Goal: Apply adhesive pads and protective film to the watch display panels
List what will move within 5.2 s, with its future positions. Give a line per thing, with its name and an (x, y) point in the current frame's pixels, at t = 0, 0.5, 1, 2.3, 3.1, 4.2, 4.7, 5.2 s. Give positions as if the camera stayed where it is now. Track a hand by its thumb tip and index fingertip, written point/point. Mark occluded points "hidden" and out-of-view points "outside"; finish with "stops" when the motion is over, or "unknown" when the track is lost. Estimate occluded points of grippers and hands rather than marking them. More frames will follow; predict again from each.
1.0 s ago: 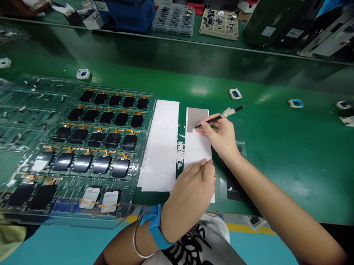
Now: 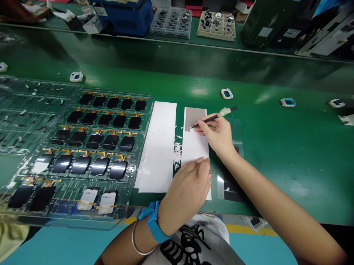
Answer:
black tweezers with taped grip: (215, 117) (213, 116) (266, 154) (262, 162) (266, 131) (300, 133) (301, 185) (290, 182)
watch display panel with orange flex cable: (205, 169) (197, 165) (189, 161) (189, 167) (220, 176) (214, 173) (206, 165) (208, 162)
left hand: (209, 175)/(213, 167) (208, 173)/(213, 168) (190, 155)/(192, 157) (195, 159)/(191, 163) (227, 179)/(226, 176) (224, 174)/(228, 168) (212, 166)/(220, 148) (212, 166)/(218, 142)
right hand: (197, 119)/(202, 120) (194, 120)/(200, 120) (234, 150)/(241, 150) (236, 158)/(243, 158) (245, 131)/(249, 132) (267, 133)/(273, 134) (245, 170)/(259, 173) (236, 169)/(250, 169)

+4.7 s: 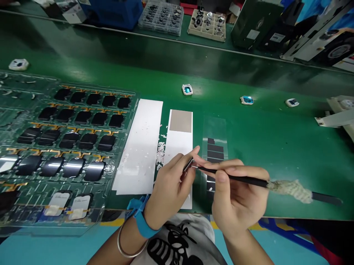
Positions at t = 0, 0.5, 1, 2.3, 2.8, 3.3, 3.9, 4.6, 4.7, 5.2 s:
black tweezers with taped grip: (265, 184) (257, 181) (256, 182) hidden hidden (207, 173) (183, 195) (201, 152) (201, 152) (189, 183)
watch display panel with orange flex cable: (188, 165) (189, 162) (189, 161) (119, 191) (31, 204) stops
watch display panel with orange flex cable: outside outside outside outside outside (84, 188) (160, 167) (163, 167) stops
left hand: (192, 166)/(202, 147) (191, 166)/(198, 141) (189, 164)/(197, 140) (98, 200)/(99, 182) (9, 203)/(6, 189) (85, 186)/(92, 184) (168, 161)/(172, 162) (167, 161)/(165, 162) (168, 162)/(167, 162) (170, 162)/(173, 160)
right hand: (219, 170)/(229, 173) (212, 168)/(222, 169) (210, 170)/(220, 169) unknown

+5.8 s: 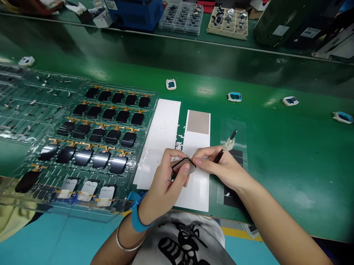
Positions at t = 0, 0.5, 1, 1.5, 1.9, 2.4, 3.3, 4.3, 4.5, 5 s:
black tweezers with taped grip: (222, 151) (224, 168) (261, 126) (241, 126) (241, 126) (237, 126) (257, 178) (253, 176) (253, 176) (250, 170)
watch display panel with orange flex cable: (184, 166) (183, 166) (197, 171) (211, 177) (211, 176) (211, 176) (201, 165) (201, 162) (201, 162) (198, 164)
left hand: (188, 162)/(186, 161) (187, 162)/(186, 162) (200, 172)/(200, 169) (211, 185)/(215, 182) (211, 184)/(214, 179) (211, 184)/(215, 180) (194, 157)/(197, 158) (195, 158)/(197, 157) (195, 159)/(197, 158) (197, 162)/(194, 160)
right hand: (191, 162)/(192, 168) (190, 161)/(192, 168) (246, 115)/(223, 131) (219, 124)/(225, 125) (218, 124)/(224, 126) (215, 124)/(219, 128) (226, 168)/(235, 169) (225, 167)/(234, 169) (226, 166)/(235, 167) (224, 164)/(231, 165)

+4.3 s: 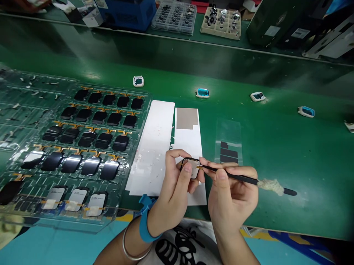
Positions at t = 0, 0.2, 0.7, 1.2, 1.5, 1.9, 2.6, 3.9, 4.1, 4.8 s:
black tweezers with taped grip: (247, 179) (247, 179) (244, 173) (316, 179) (269, 133) (265, 136) (274, 134) (279, 166) (264, 176) (270, 188)
watch display panel with orange flex cable: (191, 168) (192, 168) (189, 170) (187, 173) (196, 180) (199, 178) (196, 174) (185, 169) (184, 169) (198, 168)
clear film sheet with black strips: (229, 155) (229, 155) (229, 155) (229, 155) (229, 155) (229, 155) (223, 157) (236, 162) stops
left hand: (188, 162)/(191, 160) (188, 162)/(191, 161) (191, 166)/(188, 163) (190, 165)/(186, 171) (199, 173)/(197, 176) (198, 176)/(201, 178) (201, 169)/(201, 172) unknown
right hand: (219, 170)/(228, 172) (220, 169)/(228, 170) (218, 167)/(225, 168) (281, 166)/(305, 169) (246, 137)/(253, 135) (242, 139)/(248, 139) (248, 137)/(254, 136) (268, 173)/(251, 157) (242, 174)/(239, 164) unknown

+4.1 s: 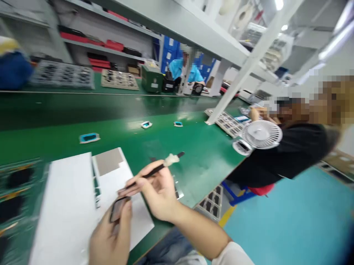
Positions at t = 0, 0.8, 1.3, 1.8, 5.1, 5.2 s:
black tweezers with taped grip: (154, 172) (158, 176) (162, 179) (164, 180) hidden hidden
watch display panel with orange flex cable: (119, 209) (128, 197) (121, 203) (121, 202) hidden hidden
left hand: (131, 206)/(132, 198) (131, 201)/(127, 175) (127, 203)/(123, 177) (126, 203)/(122, 177) (110, 200)/(110, 200) (106, 203)/(109, 203)

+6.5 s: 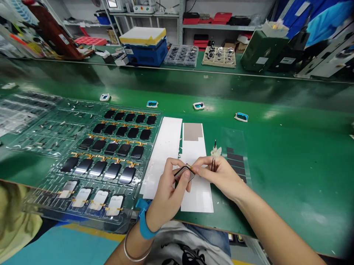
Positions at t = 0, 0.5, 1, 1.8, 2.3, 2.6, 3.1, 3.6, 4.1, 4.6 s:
black tweezers with taped grip: (214, 158) (210, 167) (206, 171) (210, 164) (209, 163) (207, 153) (220, 127) (218, 127) stops
watch display panel with orange flex cable: (185, 174) (184, 175) (183, 173) (185, 174) (185, 174) (185, 173) (202, 179) (205, 182) stops
left hand: (187, 169)/(185, 171) (186, 171)/(185, 170) (190, 172)/(185, 168) (186, 168)/(186, 170) (189, 172)/(185, 171) (188, 171)/(185, 169) (203, 183)/(208, 180) (203, 186)/(209, 185) stops
right hand: (191, 168)/(191, 176) (189, 169)/(191, 175) (190, 170)/(193, 176) (187, 168)/(193, 176) (187, 168)/(193, 177) (200, 155)/(195, 165) (202, 126)/(208, 130) (201, 128)/(205, 132) stops

